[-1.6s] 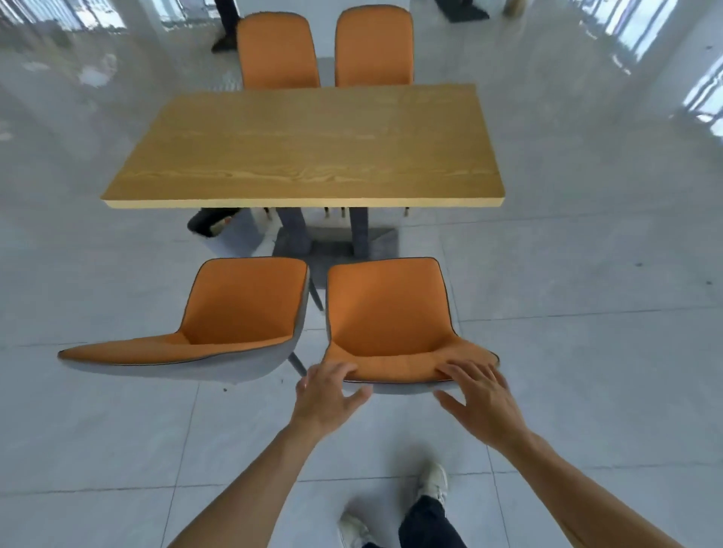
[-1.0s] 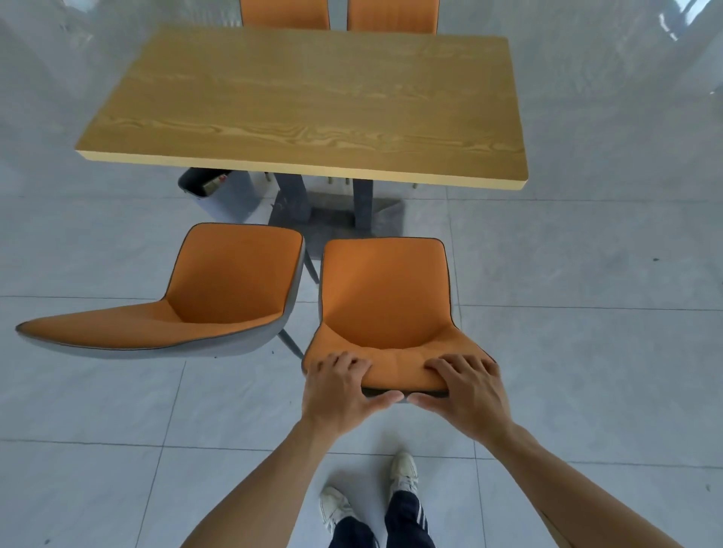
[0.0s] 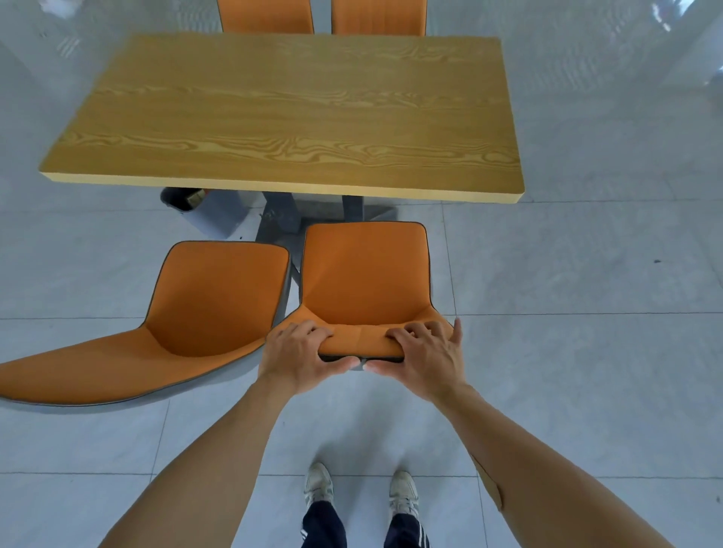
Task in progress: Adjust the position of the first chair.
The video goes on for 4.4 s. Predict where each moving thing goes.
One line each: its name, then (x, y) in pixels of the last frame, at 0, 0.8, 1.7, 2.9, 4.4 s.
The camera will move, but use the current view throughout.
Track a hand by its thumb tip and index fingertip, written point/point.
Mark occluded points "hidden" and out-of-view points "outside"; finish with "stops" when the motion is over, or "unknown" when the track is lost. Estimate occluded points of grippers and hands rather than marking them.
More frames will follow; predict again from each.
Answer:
orange chair with grey back: (198, 328) (198, 328) (198, 328) (198, 322) (215, 293)
left hand: (355, 355)/(333, 331) (294, 390)/(295, 353) (27, 529)/(69, 466) (24, 396)/(51, 365) (66, 349)/(82, 322)
right hand: (367, 361)/(393, 342) (332, 410)/(362, 380) (114, 544)/(160, 494) (41, 402)/(107, 373) (85, 351)/(143, 331)

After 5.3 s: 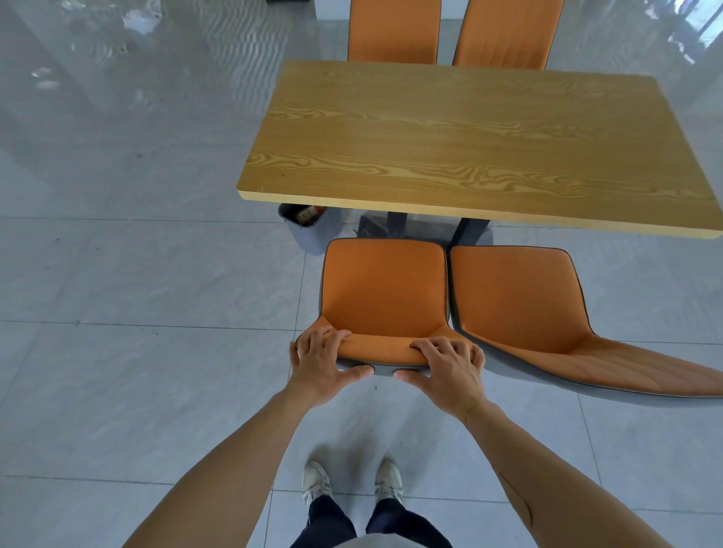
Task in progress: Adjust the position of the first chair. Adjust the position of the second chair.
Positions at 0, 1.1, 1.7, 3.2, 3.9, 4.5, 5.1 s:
orange chair with grey back: (384, 308) (372, 300) (379, 299) (394, 325) outside stops
left hand: (371, 366)/(348, 333) (362, 350)/(340, 320) (367, 351)/(346, 324) (375, 379)/(346, 355) (122, 293)/(131, 291) outside (11, 87)/(20, 90)
right hand: (398, 368)/(413, 346) (396, 355)/(414, 328) (406, 356)/(417, 328) (411, 390)/(420, 363) (183, 284)/(199, 273) (27, 183)/(43, 171) (62, 80)/(74, 76)

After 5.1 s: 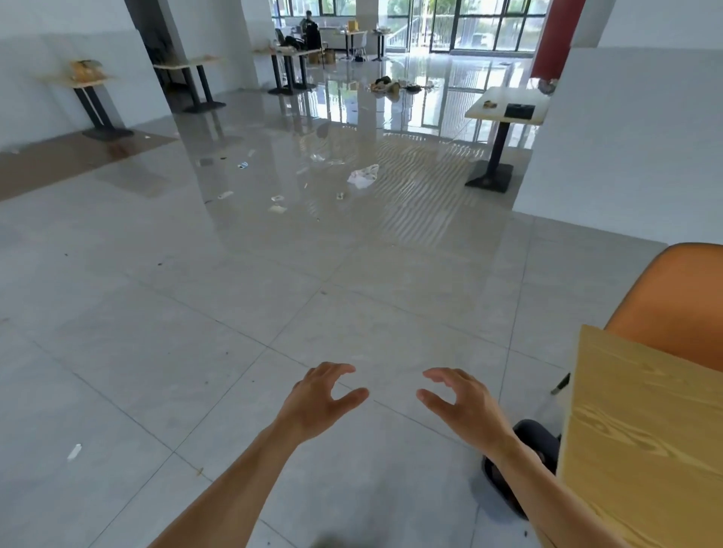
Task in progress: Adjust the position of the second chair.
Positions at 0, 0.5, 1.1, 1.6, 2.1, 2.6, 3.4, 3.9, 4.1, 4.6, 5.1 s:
orange chair with grey back: (672, 305) (672, 305) (672, 305) (672, 305) (672, 305) (672, 305) (672, 305) (672, 305) (672, 305) (710, 320) (707, 324)
left hand: (365, 389)/(355, 368) (385, 272)/(383, 269) (471, 215)/(469, 217) (537, 174)/(536, 178) (593, 150)/(597, 158) (690, 176)/(698, 178) outside outside outside outside outside
right hand: (420, 392)/(422, 374) (419, 276)/(425, 274) (499, 220)/(504, 222) (561, 180)/(565, 182) (614, 163)/(619, 166) (706, 182)/(714, 187) outside outside outside outside/(712, 262) outside/(706, 266)

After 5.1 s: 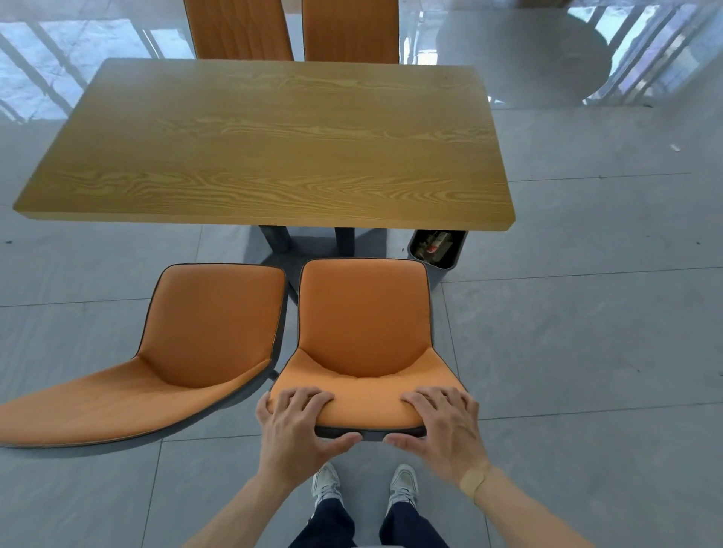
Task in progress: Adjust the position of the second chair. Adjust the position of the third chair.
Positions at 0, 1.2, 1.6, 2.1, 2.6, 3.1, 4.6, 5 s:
orange chair with grey back: (365, 353) (362, 320) (357, 321) (355, 321) (356, 324) (355, 316) (361, 321) (361, 321)
left hand: (356, 431)/(329, 402) (347, 381)/(326, 358) (330, 389)/(315, 360) (332, 389)/(316, 358) (335, 394)/(317, 364) (326, 392)/(316, 361) outside outside
right hand: (384, 431)/(405, 403) (374, 381)/(395, 360) (360, 393)/(383, 364) (363, 392)/(382, 361) (367, 397)/(387, 364) (375, 401)/(396, 376) outside/(53, 512) (27, 487)/(77, 444)

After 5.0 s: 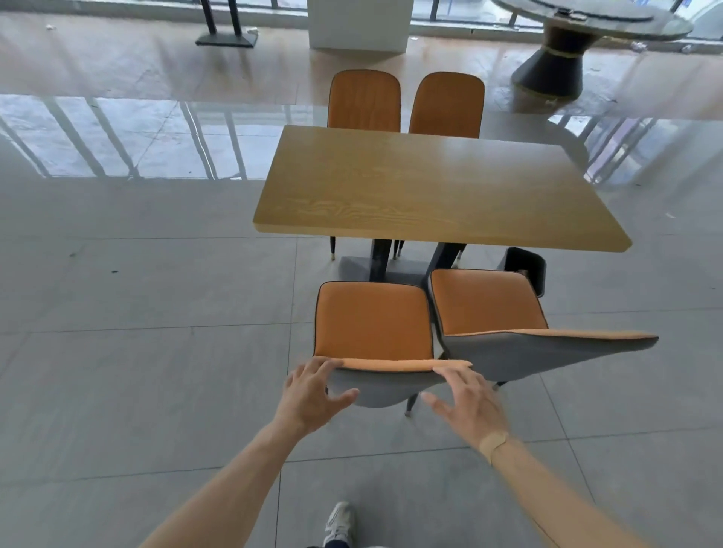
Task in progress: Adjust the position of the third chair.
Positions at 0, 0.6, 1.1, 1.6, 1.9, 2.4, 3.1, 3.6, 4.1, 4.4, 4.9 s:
orange chair with grey back: (375, 342) (378, 344) (380, 335) (382, 327) (384, 325) (387, 322) (381, 325) (384, 320) stops
left hand: (357, 390)/(344, 362) (389, 375)/(366, 355) (392, 353)/(372, 337) (398, 342)/(377, 328) (404, 340)/(381, 328) (407, 341)/(379, 327) (390, 344)/(364, 329) (405, 338)/(375, 328) (405, 342)/(374, 332) (406, 348)/(375, 337) (404, 339)/(375, 328)
right hand: (425, 391)/(435, 368) (411, 374)/(421, 358) (411, 354)/(421, 345) (417, 342)/(424, 332) (423, 340)/(428, 329) (427, 338)/(432, 328) (408, 342)/(419, 331) (424, 332)/(428, 324) (424, 337)/(433, 328) (425, 343)/(434, 335) (423, 340)/(432, 325)

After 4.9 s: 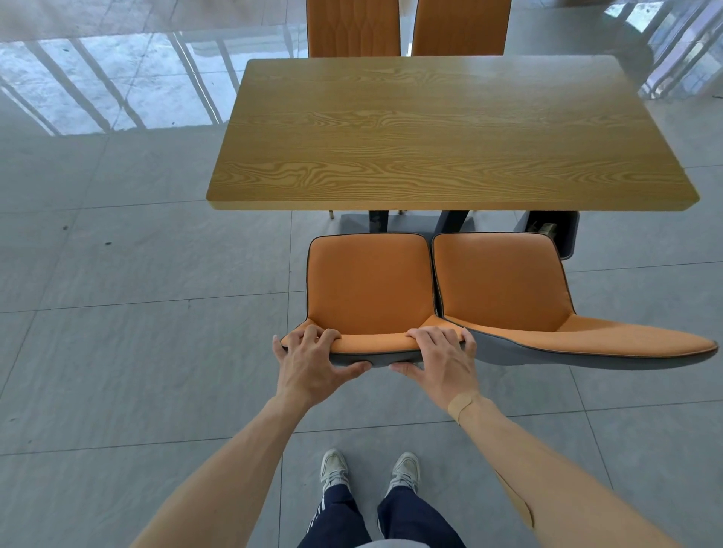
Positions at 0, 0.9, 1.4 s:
orange chair with grey back: (372, 305) (373, 313) (378, 324)
right hand: (391, 363)/(409, 335) (398, 369)/(414, 339) (413, 365)/(421, 336)

